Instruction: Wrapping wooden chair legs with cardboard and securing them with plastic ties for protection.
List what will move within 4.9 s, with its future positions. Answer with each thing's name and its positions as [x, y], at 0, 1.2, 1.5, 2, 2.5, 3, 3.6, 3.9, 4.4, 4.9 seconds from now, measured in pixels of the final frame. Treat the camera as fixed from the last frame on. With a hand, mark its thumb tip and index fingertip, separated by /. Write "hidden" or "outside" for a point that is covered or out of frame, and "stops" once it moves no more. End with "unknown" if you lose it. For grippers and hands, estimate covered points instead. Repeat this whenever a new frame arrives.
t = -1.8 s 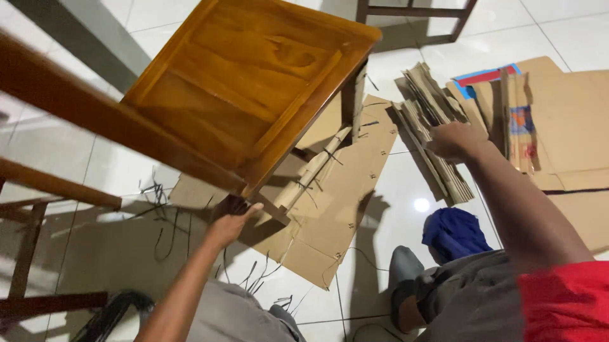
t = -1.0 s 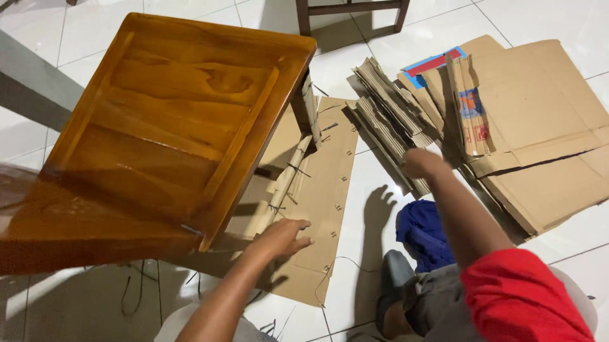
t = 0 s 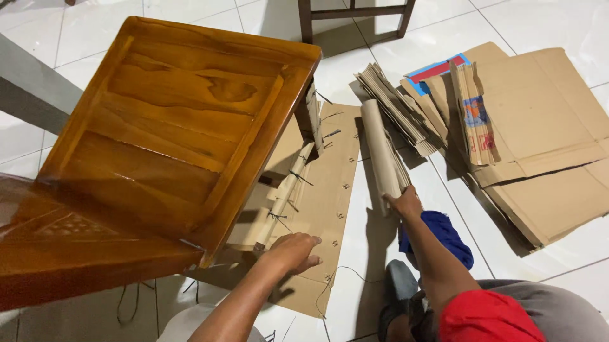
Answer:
corrugated cardboard strip: [380, 152] [298, 288] [269, 313] [243, 299] [237, 296] [227, 306] [238, 295] [244, 286] [240, 297] [239, 293]
corrugated cardboard strip: [397, 166] [384, 202] stops
left hand: [315, 259]/[318, 243] [307, 287]/[293, 276] [282, 306]/[267, 300] [257, 296]/[239, 281] [265, 292]/[262, 293] [269, 274]/[256, 273] [266, 267]/[272, 271] [275, 268]/[283, 278] [271, 285]/[229, 265] [264, 284]/[256, 318]
right hand: [383, 194]/[401, 192] [321, 281]/[318, 279] [303, 290]/[299, 281] [277, 296]/[276, 270] [263, 293]/[264, 267] [260, 297]/[260, 282] [268, 290]/[271, 281] [268, 291]/[269, 263] [278, 293]/[283, 255] [278, 296]/[276, 271]

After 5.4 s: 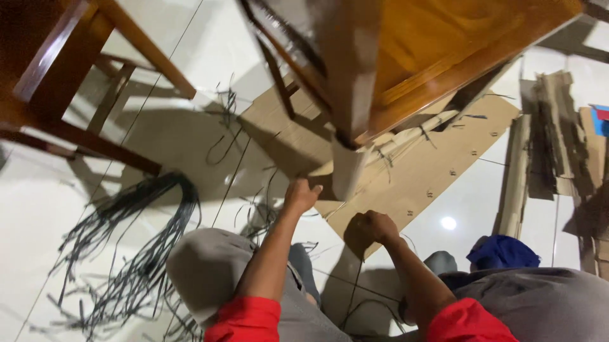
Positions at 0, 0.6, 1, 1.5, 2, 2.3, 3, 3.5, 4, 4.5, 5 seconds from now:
corrugated cardboard strip: [347, 169] [347, 169] [347, 169] [347, 169] [347, 169] [347, 169] [347, 169] [331, 154] [330, 159] [332, 160] [330, 166]
black plastic tie: hidden hidden [285, 212] [289, 207] [299, 207] [298, 211] [327, 195] [349, 196] [363, 149] [345, 159] hidden
left hand: [319, 188]/[311, 186] [269, 201]/[264, 192] [263, 222]/[257, 212] [274, 212]/[278, 213] [287, 191]/[289, 194] [276, 192]/[274, 191] [325, 170]/[311, 167] [354, 154]/[318, 135] [350, 159]/[331, 140] [343, 160]/[331, 140] [336, 187]/[335, 180]
right hand: [364, 223]/[365, 216] [323, 225]/[320, 220] [319, 224]/[314, 215] [299, 202]/[299, 202] [311, 222]/[313, 221] [326, 227]/[326, 226] [324, 201]/[332, 206] [357, 198]/[354, 204] [371, 154]/[368, 156] [345, 157]/[344, 160] [328, 168]/[344, 171]

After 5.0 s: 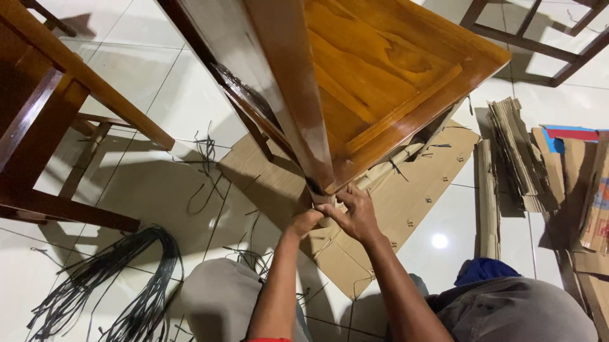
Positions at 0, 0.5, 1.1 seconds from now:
left hand: [331, 221]/[329, 213] [312, 191]/[318, 179] [303, 184]/[305, 175]
right hand: [321, 208]/[338, 209] [313, 208]/[335, 213] [317, 211]/[323, 204]

